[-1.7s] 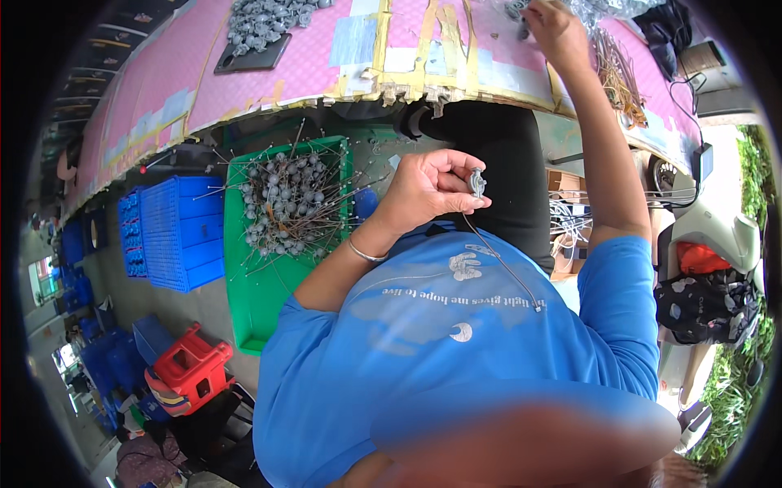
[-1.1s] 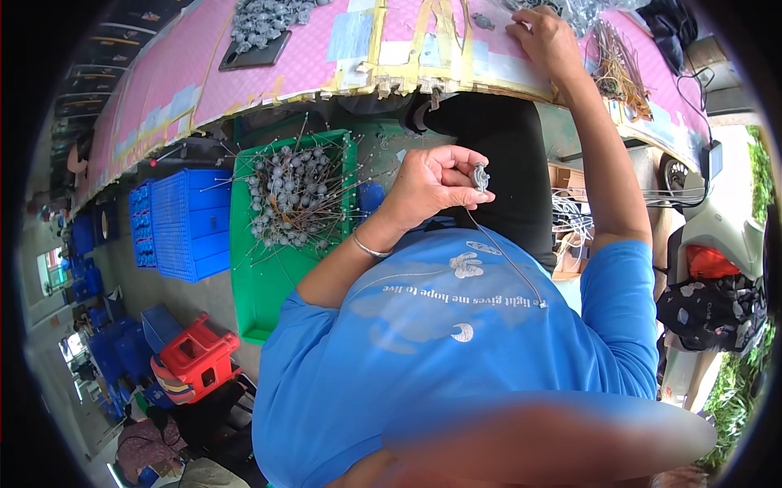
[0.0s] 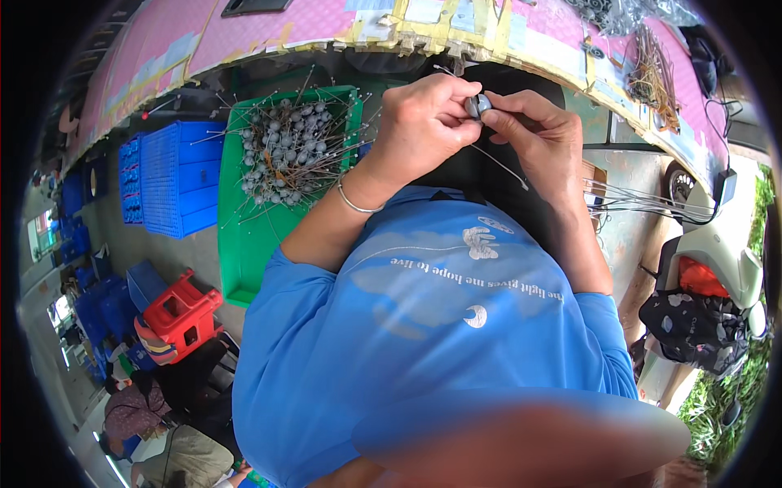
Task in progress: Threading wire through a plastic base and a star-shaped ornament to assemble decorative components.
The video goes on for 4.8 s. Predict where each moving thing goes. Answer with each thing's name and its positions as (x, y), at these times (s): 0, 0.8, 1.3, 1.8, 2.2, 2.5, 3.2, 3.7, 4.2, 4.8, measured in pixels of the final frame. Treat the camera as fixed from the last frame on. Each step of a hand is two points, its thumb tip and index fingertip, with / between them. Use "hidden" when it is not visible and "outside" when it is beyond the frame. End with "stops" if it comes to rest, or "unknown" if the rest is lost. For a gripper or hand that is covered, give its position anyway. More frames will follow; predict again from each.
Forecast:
gray plastic base: (472, 106) (527, 101) (494, 109) (474, 109) (474, 107) (478, 97) hidden hidden hidden hidden
thin metal wire: (486, 154) (536, 75) (455, 165) (428, 169) (445, 143) (451, 145) hidden hidden hidden hidden
gray domed plastic cap: (481, 105) (532, 99) (498, 107) (477, 107) (476, 106) (480, 96) hidden hidden hidden hidden
gray plastic base: hidden hidden hidden hidden hidden hidden hidden hidden outside (463, 78)
thin metal wire: hidden hidden hidden hidden hidden hidden hidden (607, 51) (533, 68) (507, 65)
left hand: (475, 121)/(479, 84) (522, 132)/(535, 77) (489, 123)/(481, 102) (465, 120)/(460, 104) (466, 113)/(466, 97) (467, 103)/(470, 85) (265, 131)/(249, 107) outside outside (459, 90)/(465, 62)
right hand: (491, 116)/(487, 99) (544, 93)/(520, 80) (532, 101)/(517, 96) (494, 114)/(487, 96) (493, 113)/(485, 94) (516, 90)/(498, 84) (595, 62)/(599, 49) (616, 68)/(617, 65) (541, 73)/(551, 64) (482, 101)/(484, 100)

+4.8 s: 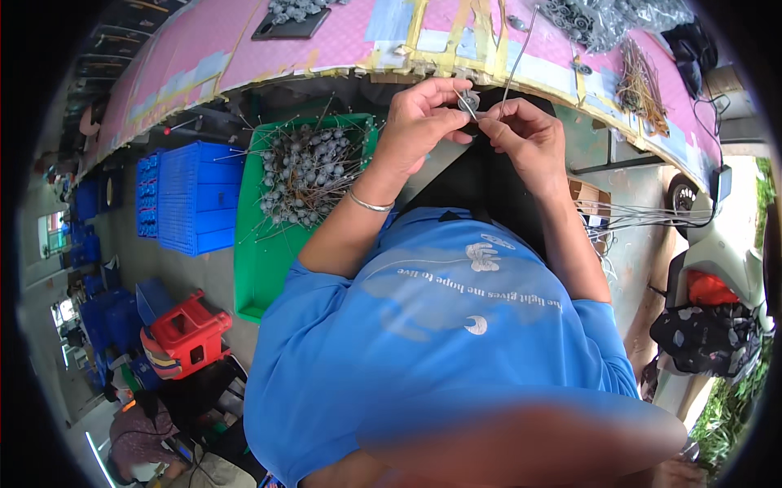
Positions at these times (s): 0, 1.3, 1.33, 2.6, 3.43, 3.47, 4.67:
gray plastic base: (469, 101) (508, 162) (509, 160) (503, 127) (491, 125) (491, 126) (487, 149)
thin metal wire: (507, 88) (505, 210) (507, 209) (511, 178) (478, 93) (479, 94) (481, 109)
gray domed plastic cap: (583, 70) (583, 70) (583, 70) (579, 63) (504, 119) (503, 123) (493, 147)
left hand: (466, 112)/(471, 87) (503, 148)/(513, 144) (504, 148)/(515, 145) (503, 138)/(508, 117) (491, 144)/(492, 106) (492, 145)/(493, 107) (482, 154)/(491, 135)
right hand: (487, 122)/(489, 121) (520, 130)/(503, 126) (522, 130)/(507, 129) (573, 63)/(573, 53) (513, 130)/(510, 106) (512, 134)/(510, 110) (494, 151)/(493, 147)

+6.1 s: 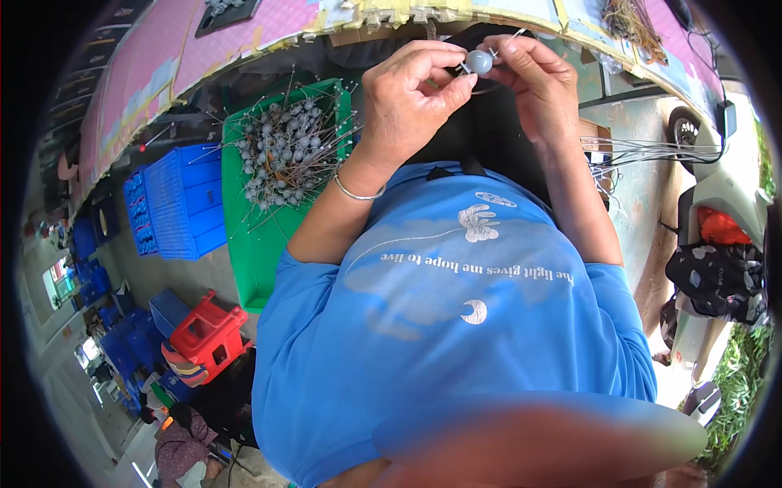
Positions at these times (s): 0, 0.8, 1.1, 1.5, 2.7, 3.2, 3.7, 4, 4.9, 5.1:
gray plastic base: hidden hidden hidden outside (460, 62) (503, 120) (495, 98) (504, 88) (480, 83) (480, 74)
thin metal wire: hidden hidden (630, 36) (496, 30) (479, 56) (442, 45) (503, 41) (465, 33) (419, 38) (414, 35)
left hand: (469, 78)/(462, 62) (336, 9)/outside outside outside (451, 61)/(458, 41) (497, 109)/(512, 102) (487, 84)/(497, 81) (505, 109)/(506, 66) (480, 102)/(484, 69) (481, 94)/(483, 61)
right hand: (519, 44)/(503, 39) (613, 20)/(622, 24) (655, 35)/(645, 33) (516, 32)/(516, 32) (484, 95)/(505, 53) (522, 78)/(489, 58) (514, 64)/(492, 58) (503, 61)/(485, 58) outside outside

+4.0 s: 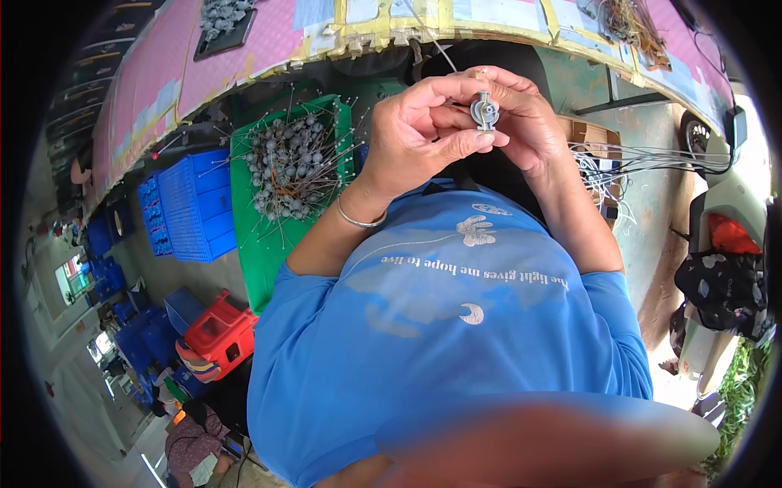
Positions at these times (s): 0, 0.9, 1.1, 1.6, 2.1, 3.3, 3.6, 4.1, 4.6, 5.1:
gray plastic base: (485, 112) (463, 106) (462, 97) (414, 80) (427, 101) (446, 90) (418, 111) hidden hidden hidden
thin metal wire: (444, 56) (402, 62) (397, 59) (319, 74) hidden (370, 74) (359, 81) hidden hidden hidden
gray domed plastic cap: outside outside outside (441, 34) (436, 98) (448, 87) (421, 108) hidden hidden hidden
thin metal wire: hidden hidden hidden hidden hidden hidden hidden hidden (571, 11) (555, 30)
left hand: (484, 136)/(485, 91) (462, 127)/(468, 90) (463, 118)/(466, 82) (425, 100)/(409, 61) (438, 112)/(427, 79) (445, 112)/(431, 95) (412, 128)/(401, 114) (270, 157)/(251, 140) outside outside
right hand: (486, 82)/(467, 80) outside outside (453, 42)/(447, 24) (449, 107)/(436, 91) (481, 69)/(469, 65) (454, 79)/(443, 78) (583, 23)/(593, 14) (569, 27)/(568, 29) (546, 54)/(557, 49)

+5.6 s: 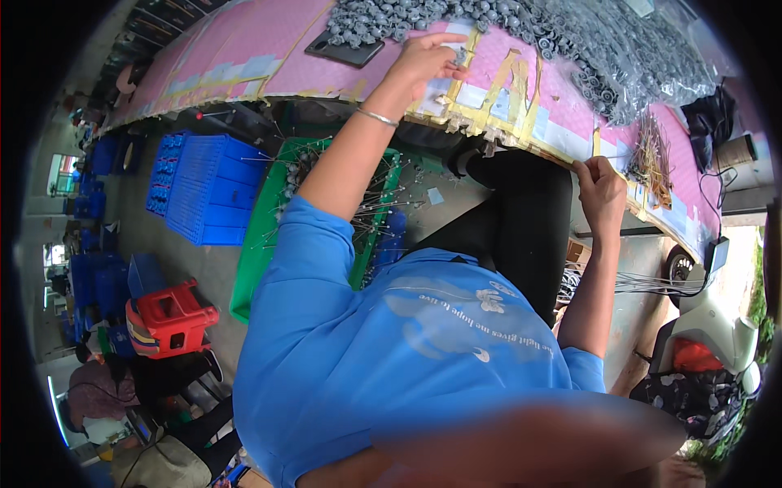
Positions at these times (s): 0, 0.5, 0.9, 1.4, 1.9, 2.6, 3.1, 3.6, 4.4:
gray plastic base: (459, 56) (488, 115) (511, 180) (505, 179) (524, 212) (523, 190) (509, 209) (495, 181) (503, 195)
thin metal wire: (586, 160) (520, 159) (518, 192) (516, 178) (519, 269) (519, 244) (518, 257) (527, 193) (493, 161)
gray domed plastic cap: hidden hidden hidden hidden hidden hidden (589, 93) (560, 98) (515, 194)
left hand: (457, 58)/(463, 49) (521, 193)/(527, 178) (507, 184)/(516, 163) (498, 169)/(511, 161) (519, 198)/(531, 196) (521, 203)/(528, 175) (503, 220)/(515, 197) (494, 196)/(499, 166) (502, 210)/(508, 179)
right hand: (577, 164)/(586, 168) (538, 176)/(527, 179) (533, 193)/(525, 196) (524, 210)/(517, 207) (549, 191)/(533, 185) (531, 170)/(520, 164) (592, 93)/(594, 96) (565, 106)/(568, 93) (520, 203)/(519, 190)

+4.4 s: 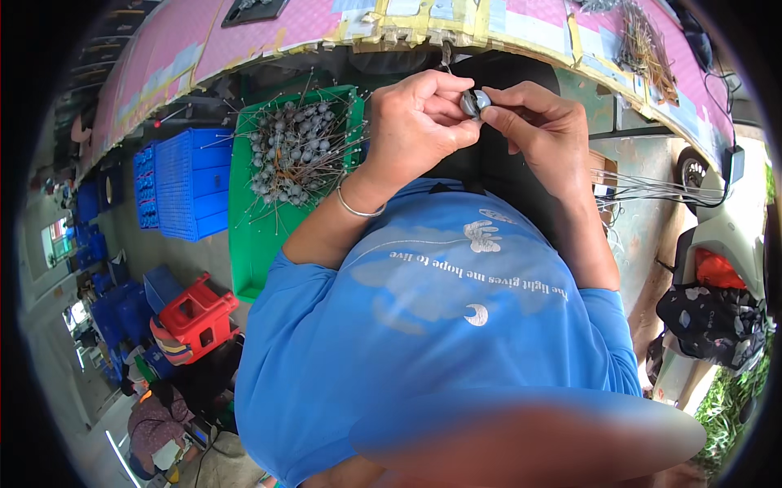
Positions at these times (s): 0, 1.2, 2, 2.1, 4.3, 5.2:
gray plastic base: (469, 104) (501, 105) (479, 95) (475, 95) hidden hidden
thin metal wire: (447, 68) (502, 66) (499, 121) (496, 124) hidden hidden
gray domed plastic cap: (481, 100) (506, 103) (483, 93) (479, 92) hidden hidden
gray plastic base: hidden hidden hidden hidden (474, 132) (483, 81)
thin metal wire: hidden hidden hidden hidden (632, 97) (460, 65)
left hand: (472, 122)/(470, 84) (496, 118)/(511, 85) (475, 112)/(465, 96) (471, 113)/(461, 96) (472, 140)/(483, 122) (490, 81)/(495, 60)
right hand: (490, 109)/(485, 95) (523, 94)/(502, 80) (524, 79)/(511, 73) (520, 77)/(507, 72) (632, 105)/(646, 106) (496, 81)/(491, 85)

